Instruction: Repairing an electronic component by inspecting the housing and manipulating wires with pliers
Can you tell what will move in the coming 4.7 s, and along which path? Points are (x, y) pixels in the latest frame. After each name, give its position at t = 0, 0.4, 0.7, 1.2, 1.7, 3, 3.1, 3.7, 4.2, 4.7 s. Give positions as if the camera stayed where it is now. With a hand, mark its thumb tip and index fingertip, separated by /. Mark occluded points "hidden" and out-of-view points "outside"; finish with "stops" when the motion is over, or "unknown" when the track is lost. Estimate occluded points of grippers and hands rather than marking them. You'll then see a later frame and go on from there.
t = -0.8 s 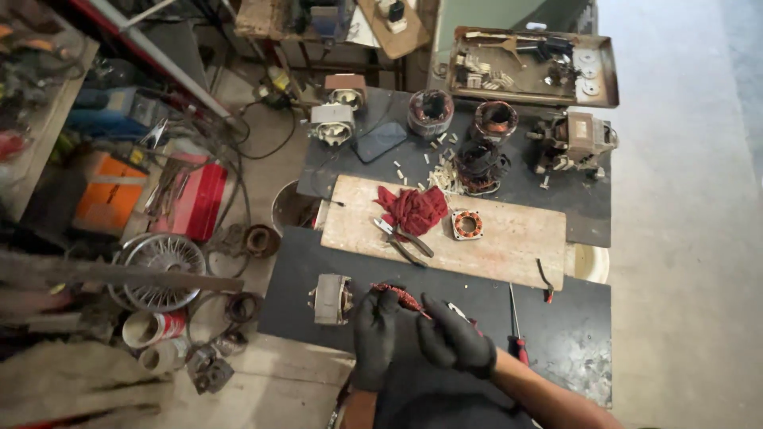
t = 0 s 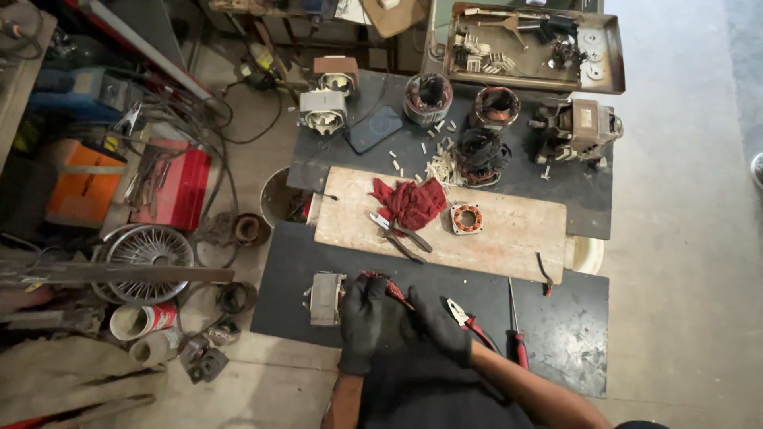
copper wire coil bundle: (392, 290) (395, 287) (396, 290) (400, 303) (393, 288) (371, 280) (369, 282) (449, 285) (431, 288) (431, 288)
left hand: (379, 283)/(383, 279) (378, 276)/(381, 276) (387, 277)/(384, 283) (382, 290)/(385, 291) (383, 273)/(381, 276) (302, 281)/(309, 278) (311, 289)/(313, 287) (299, 284)/(302, 282) (284, 297)/(291, 295) (314, 284)/(311, 282)
right hand: (406, 293)/(417, 321) (402, 302)/(418, 310) (405, 308)/(411, 316) (408, 304)/(410, 307) (399, 296)/(403, 309) (360, 281)/(364, 279) (358, 283)/(360, 281) (445, 275)/(459, 272) (370, 289)/(371, 284) (351, 286)/(356, 278)

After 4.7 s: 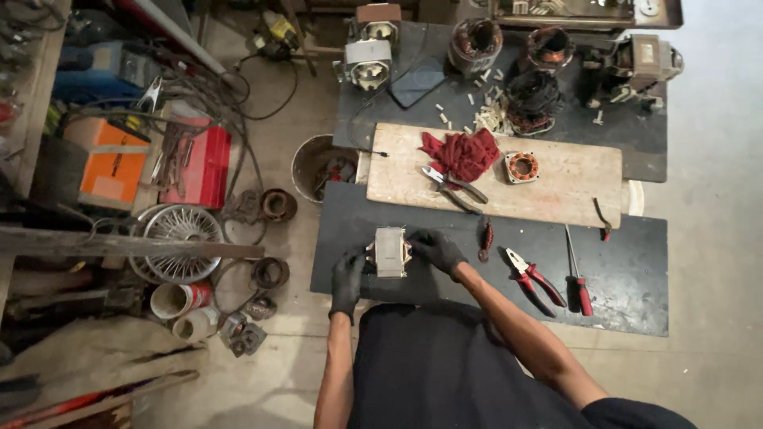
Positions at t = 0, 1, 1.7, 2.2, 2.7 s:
left hand: (368, 245)/(362, 245) (375, 264)/(377, 258) (376, 267)/(378, 261) (354, 241)/(360, 242) (356, 239)/(358, 239)
right hand: (405, 244)/(407, 237) (425, 266)/(425, 252) (425, 261)/(424, 252) (459, 227)/(460, 213) (417, 238)/(415, 234)

